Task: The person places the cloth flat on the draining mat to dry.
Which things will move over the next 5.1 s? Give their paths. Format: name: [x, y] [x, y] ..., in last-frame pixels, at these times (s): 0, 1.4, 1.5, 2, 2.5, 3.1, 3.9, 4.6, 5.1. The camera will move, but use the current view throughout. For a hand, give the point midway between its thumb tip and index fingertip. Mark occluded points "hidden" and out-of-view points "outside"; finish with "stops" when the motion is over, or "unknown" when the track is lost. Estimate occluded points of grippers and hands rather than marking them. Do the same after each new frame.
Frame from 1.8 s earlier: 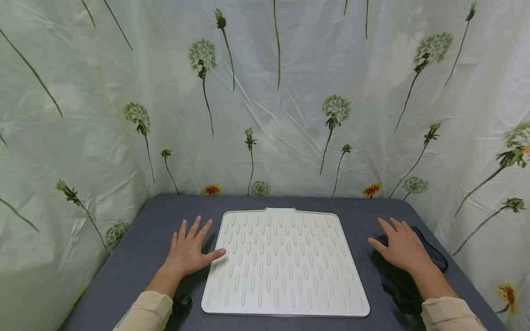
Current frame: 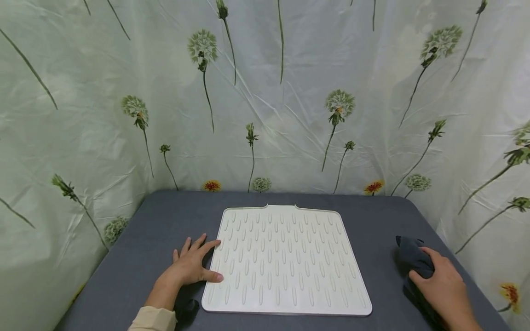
dark blue cloth with pink underside: [421, 268] [330, 239] [321, 238] [290, 243] [287, 245] [283, 249] [282, 257] [288, 269] [288, 269]
right hand: [416, 261] [325, 237] [315, 237] [285, 245] [282, 247] [276, 250] [272, 257] [301, 249] [304, 260]

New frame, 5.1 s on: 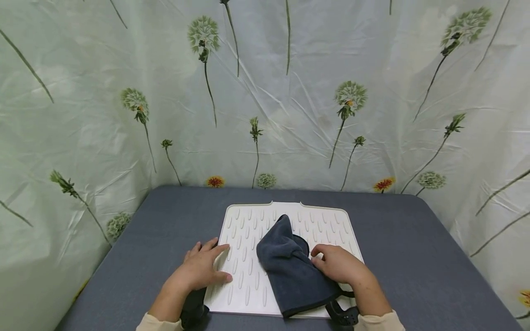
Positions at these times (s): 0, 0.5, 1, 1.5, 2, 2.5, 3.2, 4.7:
dark blue cloth with pink underside: [292, 270] [293, 270] [292, 267] [290, 265] [290, 264] [289, 264] [288, 262] [281, 265]
left hand: [227, 263] [262, 279] [287, 316] [283, 310] [273, 298] [265, 299] [248, 293] [235, 289]
right hand: [310, 261] [306, 258] [303, 260] [301, 260] [305, 259] [315, 254] [327, 249] [309, 253]

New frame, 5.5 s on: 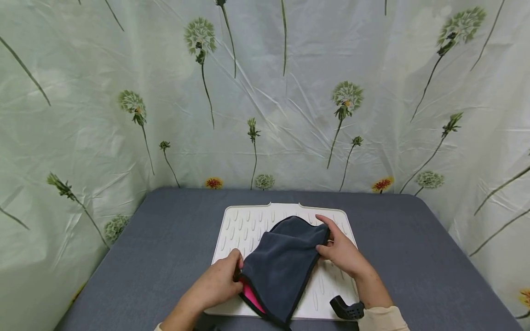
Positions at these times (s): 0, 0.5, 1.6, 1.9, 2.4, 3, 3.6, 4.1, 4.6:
dark blue cloth with pink underside: [282, 266] [284, 262] [281, 267] [283, 265] [288, 261] [286, 264] [289, 261] [297, 265] [293, 265]
left hand: [237, 280] [229, 274] [237, 294] [231, 289] [220, 276] [231, 297] [216, 278] [229, 294] [254, 256]
right hand: [314, 233] [326, 230] [302, 246] [308, 242] [322, 234] [306, 248] [318, 240] [335, 244] [330, 241]

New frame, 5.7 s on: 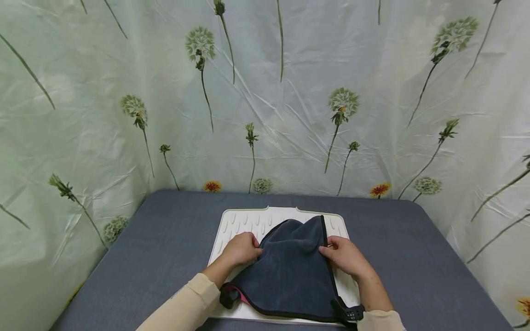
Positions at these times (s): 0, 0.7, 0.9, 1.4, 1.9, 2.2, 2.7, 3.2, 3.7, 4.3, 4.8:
left hand: [256, 253] [244, 236] [242, 233] [231, 224] [235, 218] [238, 224] [247, 249] [231, 235] [243, 253] [244, 268] [227, 269]
right hand: [319, 252] [329, 264] [331, 264] [336, 262] [339, 264] [338, 270] [337, 276] [341, 275] [340, 277] stops

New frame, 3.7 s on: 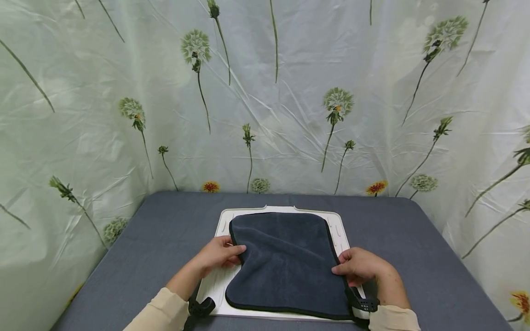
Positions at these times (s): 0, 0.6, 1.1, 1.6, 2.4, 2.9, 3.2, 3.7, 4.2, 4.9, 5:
dark blue cloth with pink underside: [287, 261] [284, 261] [281, 261] [278, 261] [278, 260] [278, 261] [279, 260] stops
left hand: [241, 252] [241, 267] [224, 267] [223, 272] [228, 238] [229, 226] [232, 220] [231, 211] [227, 208] [231, 228] [228, 236]
right hand: [336, 274] [334, 277] [336, 277] [330, 273] [323, 240] [318, 220] [314, 216] [316, 208] [317, 204] [321, 227] [321, 231]

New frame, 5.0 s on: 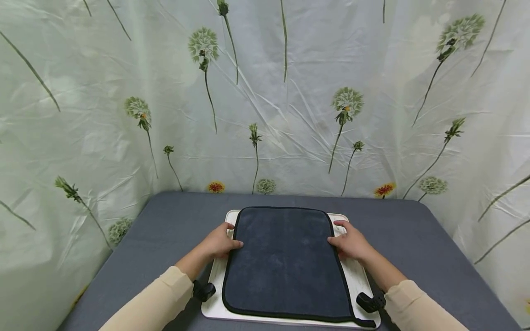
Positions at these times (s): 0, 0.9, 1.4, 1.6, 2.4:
left hand: [234, 237] [225, 276] [221, 282] [221, 283] [220, 286]
right hand: [329, 233] [340, 287] [343, 294] [343, 298] [346, 303]

